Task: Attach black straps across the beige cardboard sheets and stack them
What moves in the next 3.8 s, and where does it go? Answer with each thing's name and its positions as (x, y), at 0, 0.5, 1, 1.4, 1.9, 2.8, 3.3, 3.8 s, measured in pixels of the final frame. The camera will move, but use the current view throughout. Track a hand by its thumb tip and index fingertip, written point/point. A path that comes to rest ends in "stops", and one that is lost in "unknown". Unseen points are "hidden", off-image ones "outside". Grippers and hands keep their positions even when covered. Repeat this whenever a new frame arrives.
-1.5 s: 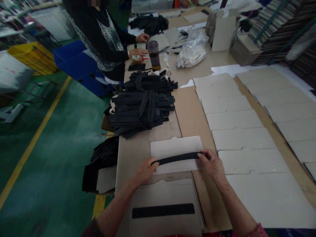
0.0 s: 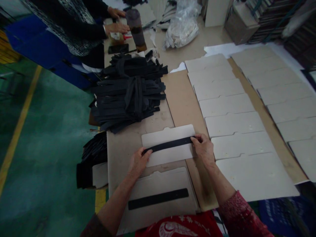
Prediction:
left hand: (151, 150)/(150, 153) (151, 150)/(150, 153) (151, 152)/(151, 155) (149, 153)/(150, 155) (150, 150)/(148, 153) (152, 153)/(155, 150) (153, 154)/(155, 153) (152, 153)/(156, 149)

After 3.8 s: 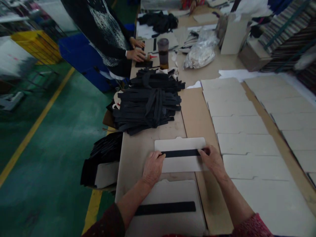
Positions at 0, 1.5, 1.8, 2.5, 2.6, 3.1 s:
beige cardboard sheet: (181, 155) (162, 218) (159, 216) (166, 205) (169, 200) (161, 186)
black strap: (182, 153) (163, 214) (160, 212) (166, 200) (168, 197) (152, 198)
stack of beige sheets with black straps: (165, 208) (163, 217) (160, 214) (166, 205) (169, 201) (161, 187)
left hand: (162, 158)/(166, 155) (137, 216)/(133, 202) (136, 208)/(132, 199) (143, 197)/(137, 191) (142, 194)/(135, 186) (130, 173)/(133, 165)
right hand: (200, 149)/(203, 148) (188, 209)/(194, 198) (188, 203)/(195, 194) (193, 186)/(194, 182) (196, 182)/(199, 174) (161, 154)/(160, 156)

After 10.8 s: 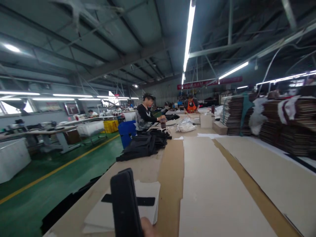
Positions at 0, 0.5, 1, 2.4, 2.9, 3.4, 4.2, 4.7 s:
bunch of black straps: hidden outside outside hidden hidden outside outside (169, 215)

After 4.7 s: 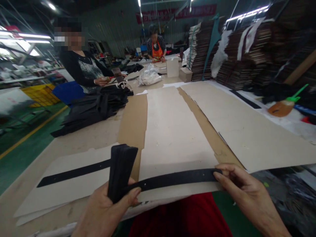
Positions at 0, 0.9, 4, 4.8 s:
bunch of black straps: (118, 178) (138, 167) (148, 172) (136, 197)
black strap: (173, 178) (175, 164) (180, 166) (180, 165)
left hand: (141, 186)/(134, 189) (146, 168)/(144, 167) (143, 175)/(149, 169) (142, 190)/(158, 171)
right hand: (216, 174)/(215, 171) (209, 159)/(209, 162) (208, 163)/(210, 158) (218, 176)/(201, 167)

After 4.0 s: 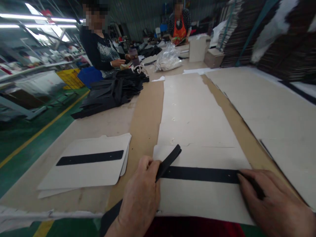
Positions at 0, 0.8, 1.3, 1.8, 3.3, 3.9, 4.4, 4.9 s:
bunch of black straps: (159, 172) (144, 199) (114, 212) (146, 217) outside (41, 190) (14, 199) (118, 193)
black strap: (200, 174) (201, 174) (186, 197) (201, 197) (90, 134) (93, 161) (61, 176) (67, 169)
beige cardboard sheet: (202, 181) (202, 181) (202, 181) (202, 181) (93, 140) (97, 161) (61, 181) (64, 173)
left hand: (154, 175)/(161, 169) (151, 192)/(171, 173) (164, 205)/(168, 189) (156, 229)/(168, 195) outside (49, 193)/(65, 175) (15, 199)/(38, 181) (121, 200)/(136, 177)
right hand: (241, 179)/(242, 172) (255, 201)/(227, 180) unknown

